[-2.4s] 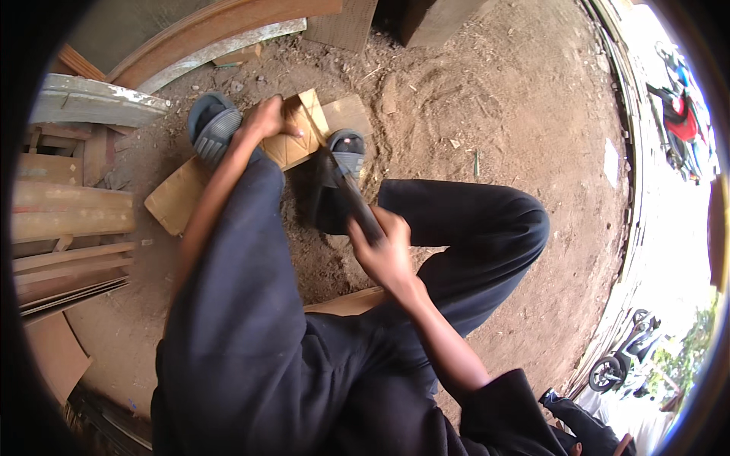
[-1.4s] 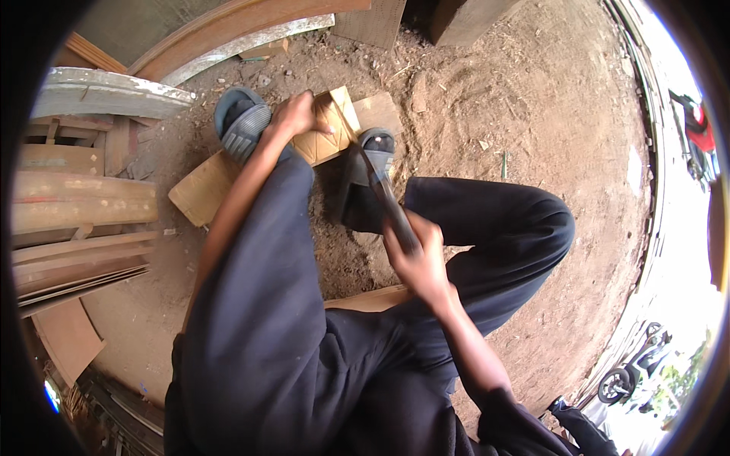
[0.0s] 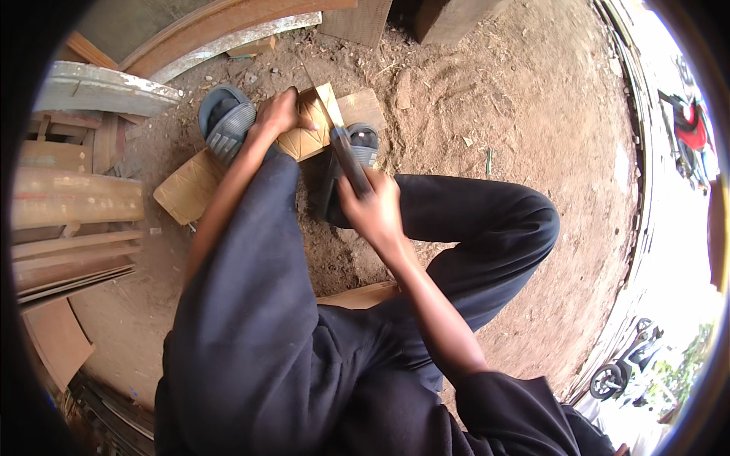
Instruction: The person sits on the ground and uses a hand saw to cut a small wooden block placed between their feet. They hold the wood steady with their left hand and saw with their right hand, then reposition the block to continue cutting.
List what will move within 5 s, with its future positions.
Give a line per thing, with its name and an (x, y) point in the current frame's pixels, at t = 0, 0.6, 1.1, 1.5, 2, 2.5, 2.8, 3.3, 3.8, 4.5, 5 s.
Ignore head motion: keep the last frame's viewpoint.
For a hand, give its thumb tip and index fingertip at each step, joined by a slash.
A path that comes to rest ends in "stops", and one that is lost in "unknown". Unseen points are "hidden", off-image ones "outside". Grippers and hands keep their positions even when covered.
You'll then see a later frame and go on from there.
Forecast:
hand saw with dark handle: (336, 132) (362, 184) (359, 172) (347, 167) (333, 128) (363, 188) (334, 135) (366, 182) (362, 175) (378, 208) (353, 170)
right hand: (350, 185)/(357, 190) (367, 221)/(371, 225) (369, 216)/(372, 219) (365, 215)/(368, 221) (348, 185)/(357, 193) (369, 226)/(373, 229) (350, 189)/(359, 196) (370, 223)/(373, 224) (371, 219)/(376, 220) (379, 242)/(379, 242) (365, 217)/(369, 221)

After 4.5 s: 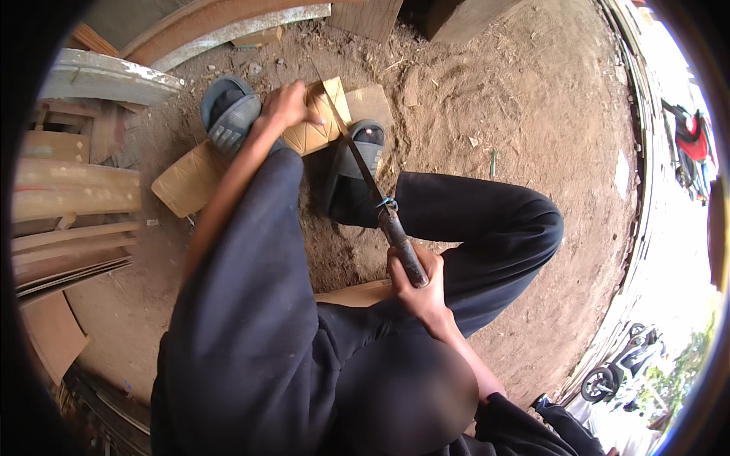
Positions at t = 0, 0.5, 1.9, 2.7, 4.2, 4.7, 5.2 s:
hand saw with dark handle: (386, 206) (361, 166) (366, 178) (375, 191) (366, 173) (365, 171) (350, 124)
right hand: (385, 241)/(385, 241) (372, 214)/(375, 219) (367, 215)/(371, 215) (374, 230)/(375, 224) (371, 209)/(377, 216) (376, 217)/(380, 220) (361, 185)/(370, 196)

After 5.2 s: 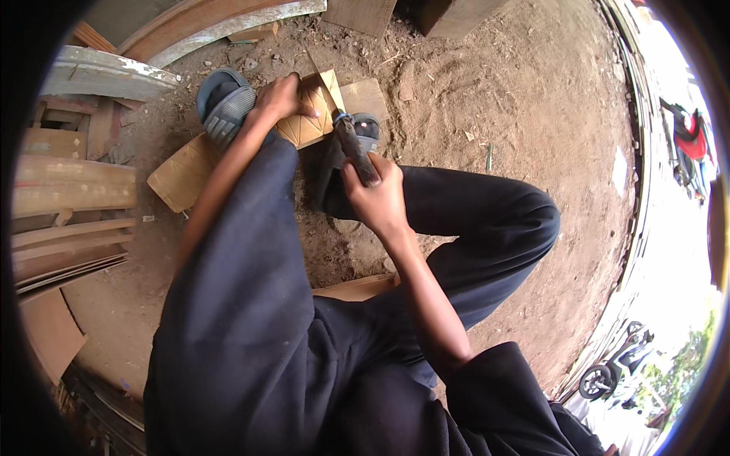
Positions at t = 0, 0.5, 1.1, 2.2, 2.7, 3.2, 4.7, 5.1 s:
hand saw with dark handle: (340, 116) (356, 176) (336, 115) (349, 147) (332, 119) (364, 179) (348, 158) (343, 145)
right hand: (352, 177)/(361, 189) (362, 218)/(365, 213) (346, 171)/(356, 180) (362, 196)/(369, 206) (345, 175)/(354, 182) (368, 222)/(371, 224) (361, 200)/(364, 205) (354, 197)/(358, 201)

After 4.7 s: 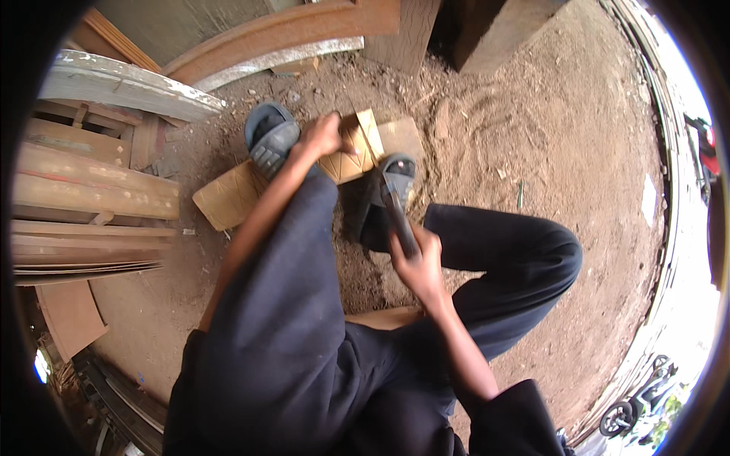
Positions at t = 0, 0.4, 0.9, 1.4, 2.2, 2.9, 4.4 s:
hand saw with dark handle: (389, 196) (385, 184) (406, 226) (394, 202) (392, 190) (401, 223) (411, 234)
right hand: (399, 237)/(401, 242) (392, 233)/(396, 237) (404, 259)/(406, 261) (402, 240)/(405, 245) (398, 234)/(402, 241) (405, 261)/(405, 266) (405, 266)/(406, 262)

